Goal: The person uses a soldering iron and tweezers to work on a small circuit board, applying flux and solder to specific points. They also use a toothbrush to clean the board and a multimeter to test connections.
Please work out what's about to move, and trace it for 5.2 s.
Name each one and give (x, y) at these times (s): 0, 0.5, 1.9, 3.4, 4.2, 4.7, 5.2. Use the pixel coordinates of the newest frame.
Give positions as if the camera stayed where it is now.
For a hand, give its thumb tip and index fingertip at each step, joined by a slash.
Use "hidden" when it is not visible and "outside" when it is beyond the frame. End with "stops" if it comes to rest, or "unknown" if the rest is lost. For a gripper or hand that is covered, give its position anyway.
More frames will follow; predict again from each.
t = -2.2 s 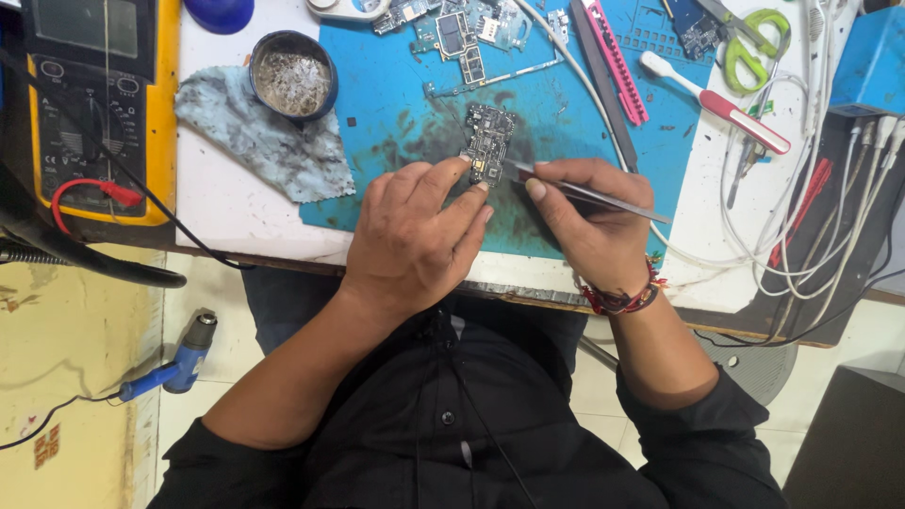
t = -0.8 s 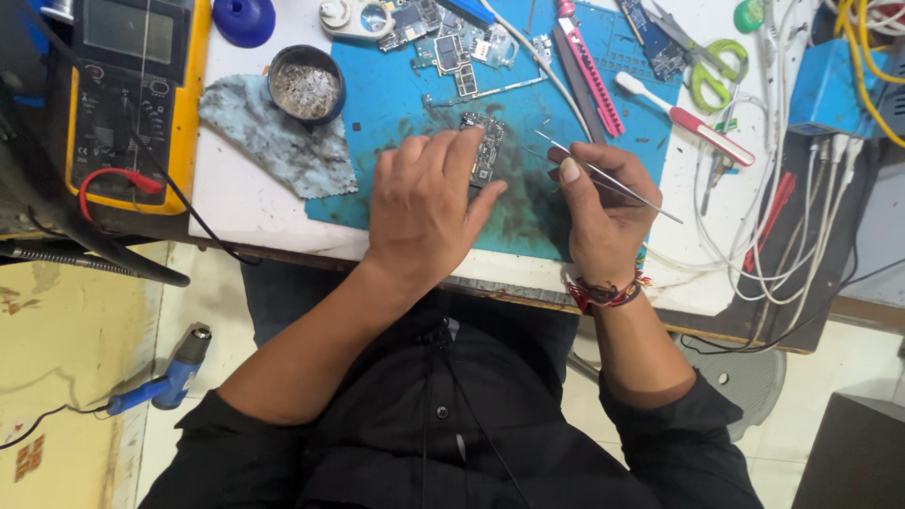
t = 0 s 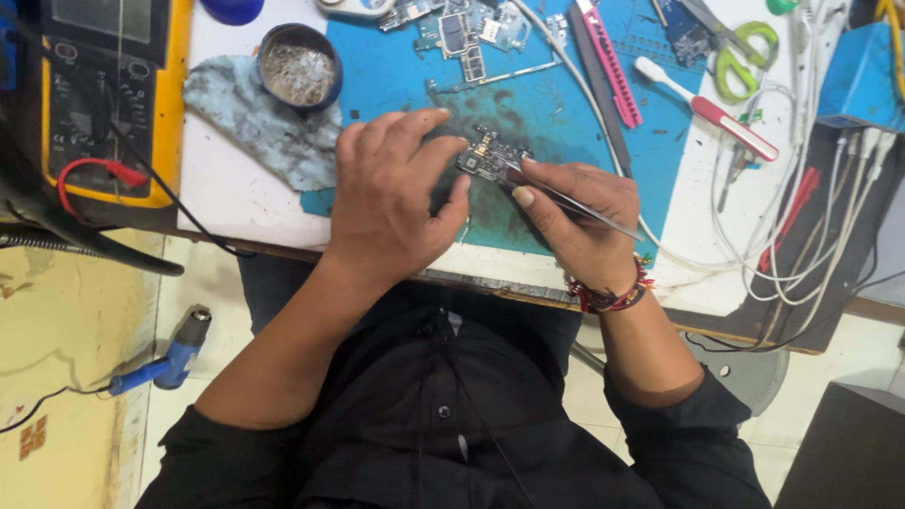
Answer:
metal tweezers: (570, 202) (563, 204) (563, 197) (566, 197) (563, 196) (563, 198) (592, 180)
right hand: (524, 194)/(527, 164) (513, 194)/(517, 163) (512, 193)/(514, 164) (518, 188)/(517, 168) (514, 189)/(514, 163) (512, 191)/(513, 165) (550, 172)/(555, 148)

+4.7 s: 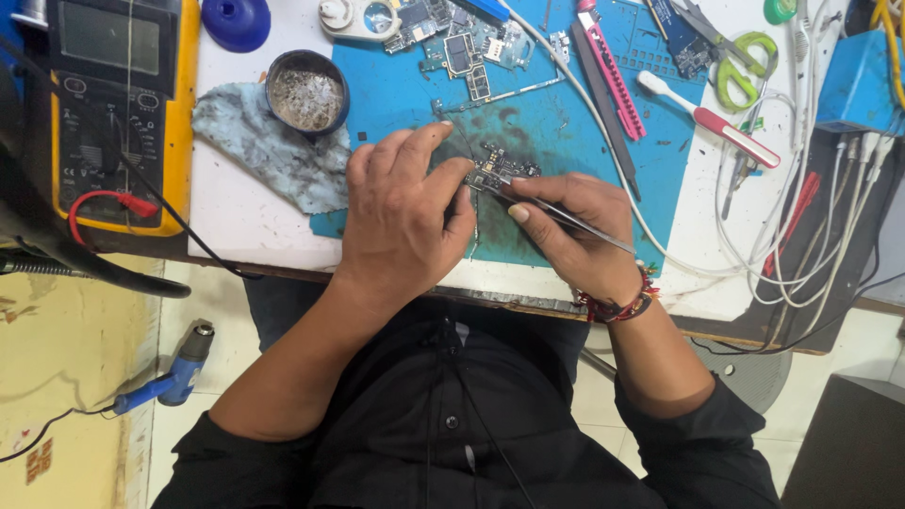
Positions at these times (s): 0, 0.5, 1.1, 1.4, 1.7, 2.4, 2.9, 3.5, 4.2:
metal tweezers: (566, 216) (594, 198) (613, 186) (592, 218) (589, 210) (588, 208) (614, 213) (581, 257) (572, 261)
left hand: (465, 197)/(464, 165) (467, 202)/(468, 161) (503, 210)/(475, 183) (510, 220)/(505, 198) (510, 231)/(508, 215) (511, 226)/(499, 217) (511, 212)/(485, 164) (501, 219)/(494, 155) (499, 214)/(496, 155)
right hand: (515, 210)/(515, 184) (552, 190)/(557, 166) (573, 179)/(590, 144) (546, 212)/(563, 190) (548, 218)/(564, 201) (544, 224)/(549, 208) (585, 204)/(600, 178) (553, 235)/(561, 224) (542, 241)/(549, 229)

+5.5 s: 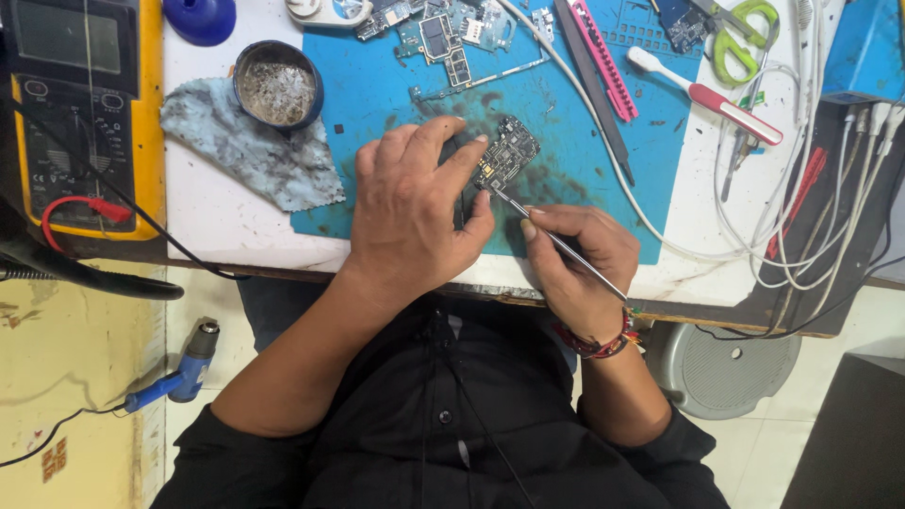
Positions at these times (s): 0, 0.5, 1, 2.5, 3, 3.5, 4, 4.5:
metal tweezers: (561, 243) (562, 241) (606, 233) (559, 190) (558, 187) (558, 187) (549, 186) (582, 187)
blue-purple spool of copper desoldering wick: (198, 14) (198, 14) (198, 14) (198, 14) (198, 14) (198, 14) (198, 14) outside
left hand: (483, 201)/(480, 141) (482, 200)/(480, 142) (498, 239)/(510, 185) (509, 258)/(506, 187) (509, 256)/(512, 183) (508, 254)/(508, 186) (177, 54)/(141, 4) (203, 15)/outside
right hand: (531, 227)/(536, 214) (532, 222)/(537, 211) (578, 200)/(578, 168) (520, 183)/(523, 147) (518, 186)/(522, 147) (519, 180)/(526, 145) (516, 183)/(513, 137) (503, 190)/(532, 148)

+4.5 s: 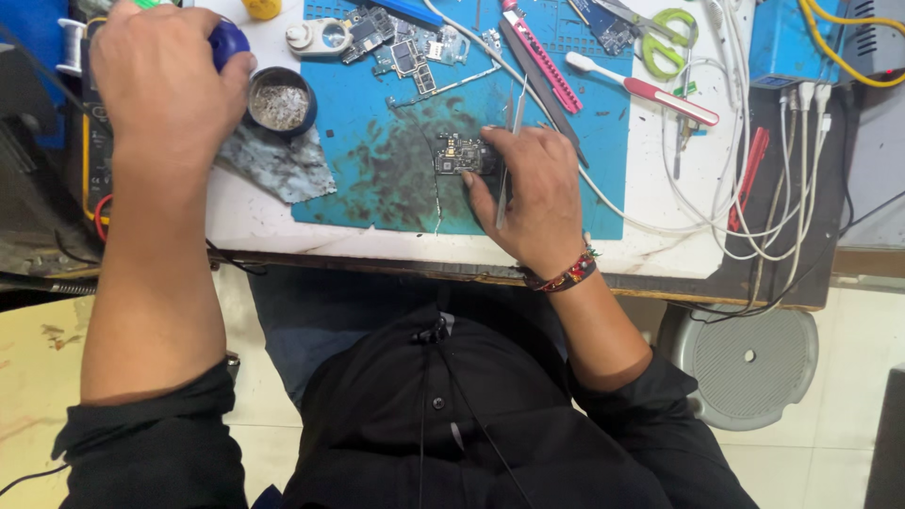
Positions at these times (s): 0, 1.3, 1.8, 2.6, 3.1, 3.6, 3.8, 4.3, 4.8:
metal tweezers: (512, 141) (565, 140) stops
blue-purple spool of copper desoldering wick: (223, 45) (263, 173) (199, 313) (309, 230) (404, 186) (399, 190) (371, 199) (371, 200) hidden
black soldering iron: hidden hidden hidden (548, 161) (566, 247) (552, 246) (550, 265) (544, 270) (519, 243)
left hand: (240, 65)/(211, 40) (246, 157)/(252, 141) (205, 305)/(202, 279) (336, 222)/(332, 206) (427, 187)/(423, 167) (407, 193)/(414, 170) (380, 192)/(386, 174) (401, 188)/(402, 180) (420, 204)/(421, 190)
right hand: (471, 177)/(486, 134) (529, 161)/(589, 103) unknown

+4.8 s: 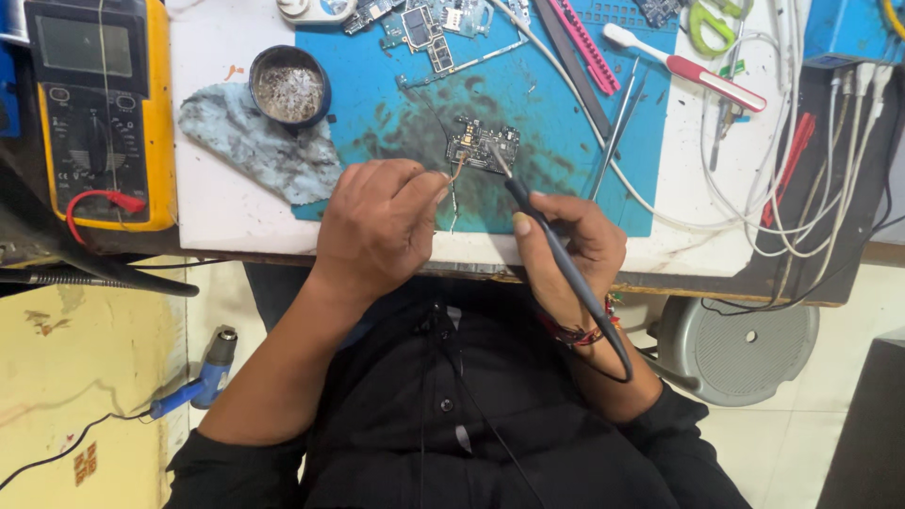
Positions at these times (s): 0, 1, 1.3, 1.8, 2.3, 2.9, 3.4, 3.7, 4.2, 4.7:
black soldering iron: (546, 238) (533, 250) stops
left hand: (440, 194)/(442, 179) (439, 193)/(438, 183) (443, 195)/(439, 186) (447, 197)/(432, 158) stops
right hand: (526, 220)/(539, 201) (506, 220)/(518, 214) stops

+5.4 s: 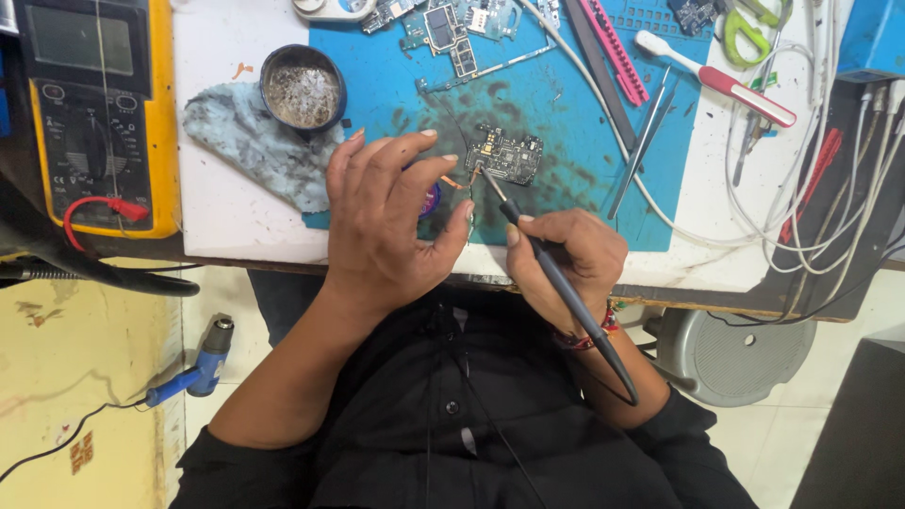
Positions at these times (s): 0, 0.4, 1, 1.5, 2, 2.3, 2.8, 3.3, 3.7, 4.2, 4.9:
metal tweezers: (641, 141) (641, 141) (635, 189) (531, 160) (387, 121) (417, 136) (420, 141) stops
black soldering iron: (544, 262) (543, 261) (560, 279) (563, 271) (553, 265) (546, 264) stops
left hand: (464, 207)/(447, 160) (472, 186)/(464, 153) (632, 155)/(615, 150) (501, 19)/outside (428, 137)/(426, 125) (447, 152)/(448, 138) stops

